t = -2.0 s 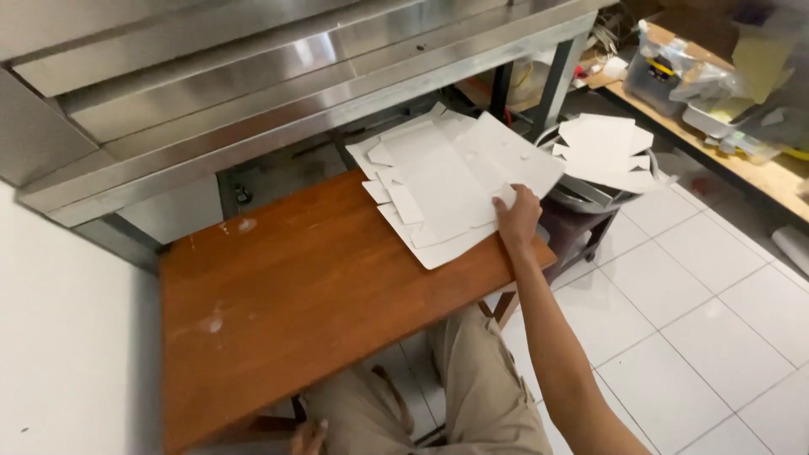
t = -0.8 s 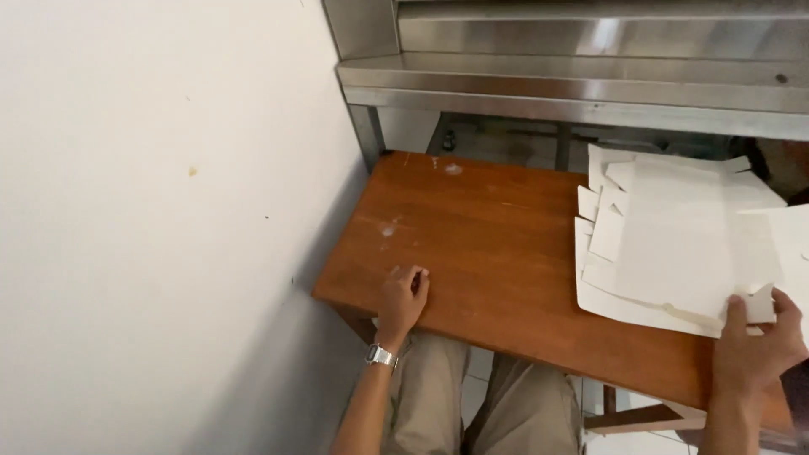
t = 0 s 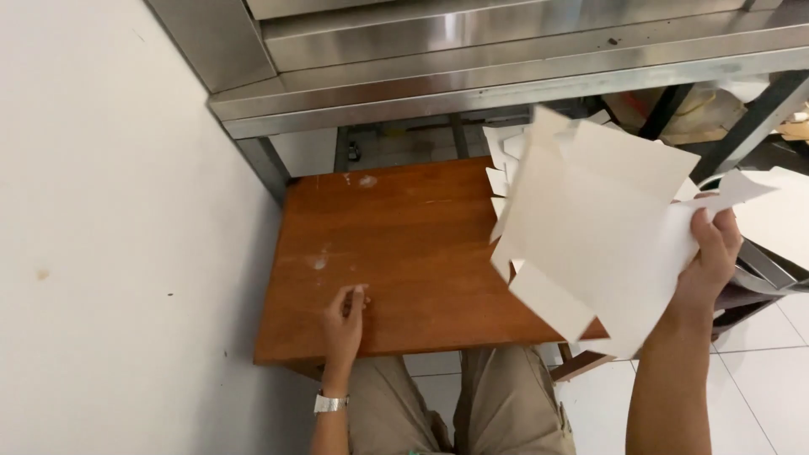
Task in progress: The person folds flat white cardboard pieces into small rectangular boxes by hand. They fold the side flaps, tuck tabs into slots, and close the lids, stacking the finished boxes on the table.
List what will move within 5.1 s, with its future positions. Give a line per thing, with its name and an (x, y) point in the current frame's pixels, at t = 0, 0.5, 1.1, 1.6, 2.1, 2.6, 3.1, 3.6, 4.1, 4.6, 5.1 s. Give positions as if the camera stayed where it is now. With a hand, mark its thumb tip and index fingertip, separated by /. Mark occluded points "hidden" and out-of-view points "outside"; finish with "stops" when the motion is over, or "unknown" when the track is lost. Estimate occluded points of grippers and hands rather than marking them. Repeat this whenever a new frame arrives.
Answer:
white cardboard folding box: (607, 227) (430, 271) (420, 267) (426, 271) (423, 277) (428, 278) (428, 278) (436, 282) (428, 283) (385, 251) (386, 245)
left hand: (360, 290)/(370, 288) (380, 224)/(381, 224) (359, 210)/(358, 226) (375, 211)/(370, 218) (388, 212)/(351, 184) (391, 209)/(380, 181) (384, 208)/(377, 184) (372, 194)/(379, 183) (380, 202)/(372, 193) (460, 205)/(454, 198) (440, 221)/(435, 227)
right hand: (696, 214)/(692, 205) (459, 192)/(458, 181) (460, 196)/(474, 174) (474, 204)/(484, 184) (449, 206)/(471, 179) (448, 208)/(473, 168) (450, 212)/(458, 182) (463, 197)/(459, 190) (461, 192)/(462, 184) (466, 203)/(469, 196) (464, 202)/(468, 199)

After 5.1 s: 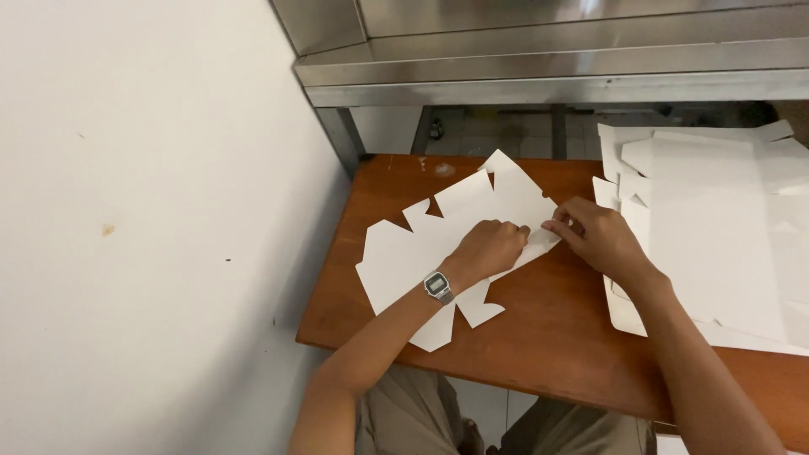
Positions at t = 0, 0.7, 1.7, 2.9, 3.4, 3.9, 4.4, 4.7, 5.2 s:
white cardboard folding box: (449, 253) (453, 250) (452, 252) (472, 217) (468, 217) (468, 217) (468, 214) (466, 214) (463, 204)
left hand: (517, 243)/(510, 247) (520, 258)/(526, 251) (528, 263)/(530, 254) (406, 259)/(431, 254) outside unknown
right hand: (552, 227)/(558, 225) (570, 235)/(567, 231) (548, 241)/(542, 238) (560, 235)/(558, 231) (538, 265)/(528, 270) (545, 257)/(541, 255) (537, 267)/(527, 260) (539, 266)/(531, 262) (550, 224)/(539, 219)

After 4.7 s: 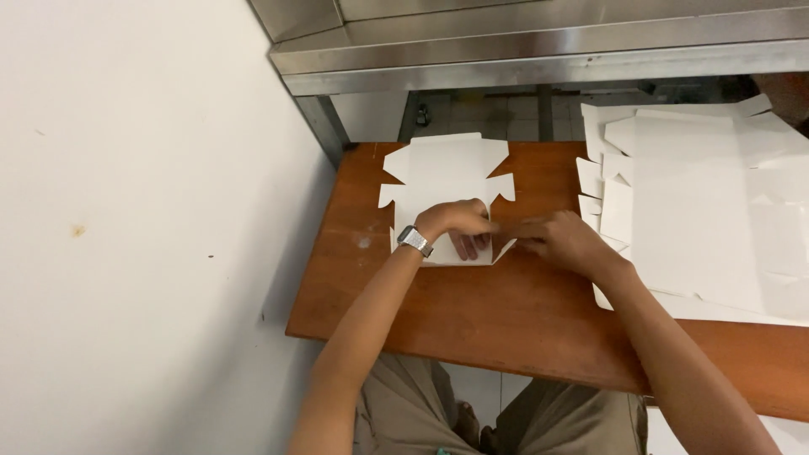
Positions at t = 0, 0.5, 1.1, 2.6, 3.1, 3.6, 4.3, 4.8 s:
white cardboard folding box: (446, 196) (441, 185) (430, 174) (441, 177) (448, 174) (450, 176) (463, 210) (465, 220)
left hand: (510, 234)/(486, 245) (529, 184)/(525, 194) (515, 200)/(507, 183) (520, 205)/(521, 200) (513, 210)/(519, 208) (521, 214)/(526, 212) (512, 216)/(516, 200) (529, 209)/(524, 208)
right hand: (522, 245)/(513, 241) (529, 201)/(518, 197) (529, 200)/(520, 195) (527, 208)/(524, 208) (525, 209)/(524, 210) (526, 208)/(528, 209) (540, 212)/(543, 217) (536, 218)/(537, 220)

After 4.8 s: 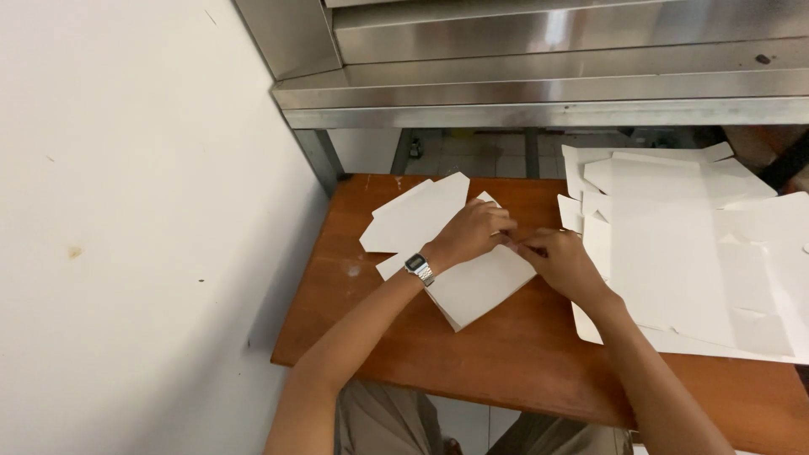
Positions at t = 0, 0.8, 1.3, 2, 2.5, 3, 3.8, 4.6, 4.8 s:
white cardboard folding box: (449, 250) (445, 284) (456, 291) (460, 263) (467, 251) (470, 251) (501, 275) (496, 341) (502, 351)
left hand: (510, 241)/(505, 241) (512, 251)/(513, 243) (429, 222)/(414, 222) (410, 249)/(397, 250) (427, 220)/(423, 218) (430, 221)/(427, 234) (380, 190)/(412, 189) (461, 270)/(464, 247) (460, 275)/(467, 262)
right hand: (515, 249)/(517, 252) (523, 244)/(526, 248) (539, 233)/(547, 246) (515, 259)/(524, 244) (501, 245)/(509, 250) (497, 237)/(506, 236) (538, 256)/(526, 217) (510, 284)/(497, 288) (507, 298)/(503, 294)

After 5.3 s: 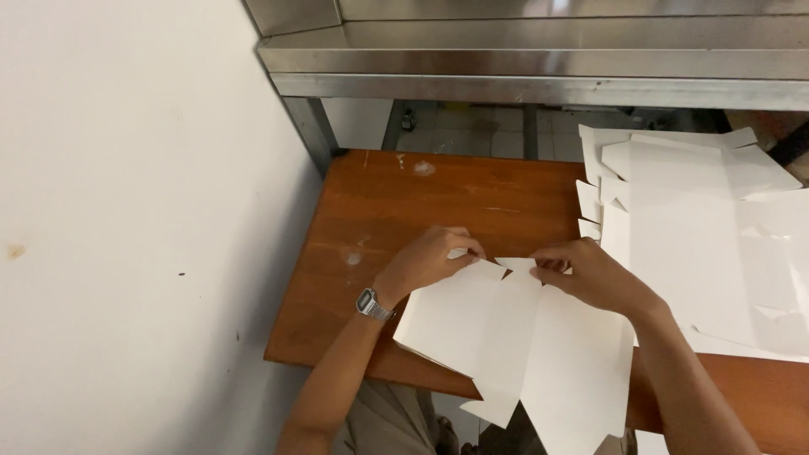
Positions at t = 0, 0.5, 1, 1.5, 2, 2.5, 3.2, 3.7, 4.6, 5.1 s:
white cardboard folding box: (512, 339) (516, 337) (511, 339) (504, 333) (471, 222) (457, 203) (496, 200) stops
left hand: (477, 259)/(484, 260) (485, 265)/(487, 268) (485, 262)/(488, 258) (485, 263)/(493, 250) (406, 216)/(407, 211) (397, 212)/(402, 192) (450, 213)/(445, 193) (521, 242)/(496, 239) (502, 251)/(500, 250) (501, 250)/(502, 249)
right hand: (536, 276)/(531, 274) (520, 265)/(512, 265) (504, 264)/(493, 258) (488, 268)/(483, 262) (574, 208)/(569, 232) (526, 237)/(536, 222) (549, 222)/(560, 200) (539, 244)/(535, 237) (522, 244)/(521, 236) (525, 244)/(513, 241)

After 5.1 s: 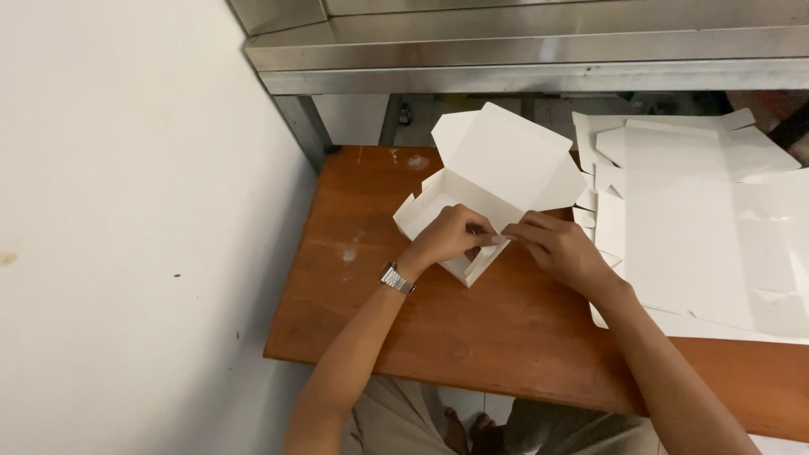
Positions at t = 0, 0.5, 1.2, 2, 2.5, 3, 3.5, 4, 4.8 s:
white cardboard folding box: (484, 193) (479, 195) (489, 205) (488, 206) (490, 207) (492, 199) (495, 205) (499, 211) (495, 215)
left hand: (495, 242)/(496, 241) (497, 249)/(500, 244) (451, 214)/(431, 177) (456, 207)/(437, 177) (459, 208)/(440, 176) (450, 177)/(390, 137) (430, 176)/(430, 159) (450, 183)/(444, 167) (442, 187)/(448, 164)
right hand: (518, 236)/(507, 233) (499, 247)/(493, 245) (530, 221)/(526, 218) (520, 226)/(513, 218) (512, 238)/(514, 217) (540, 207)/(549, 204) (579, 198)/(584, 180) (561, 198)/(562, 174) (564, 206)/(551, 187)

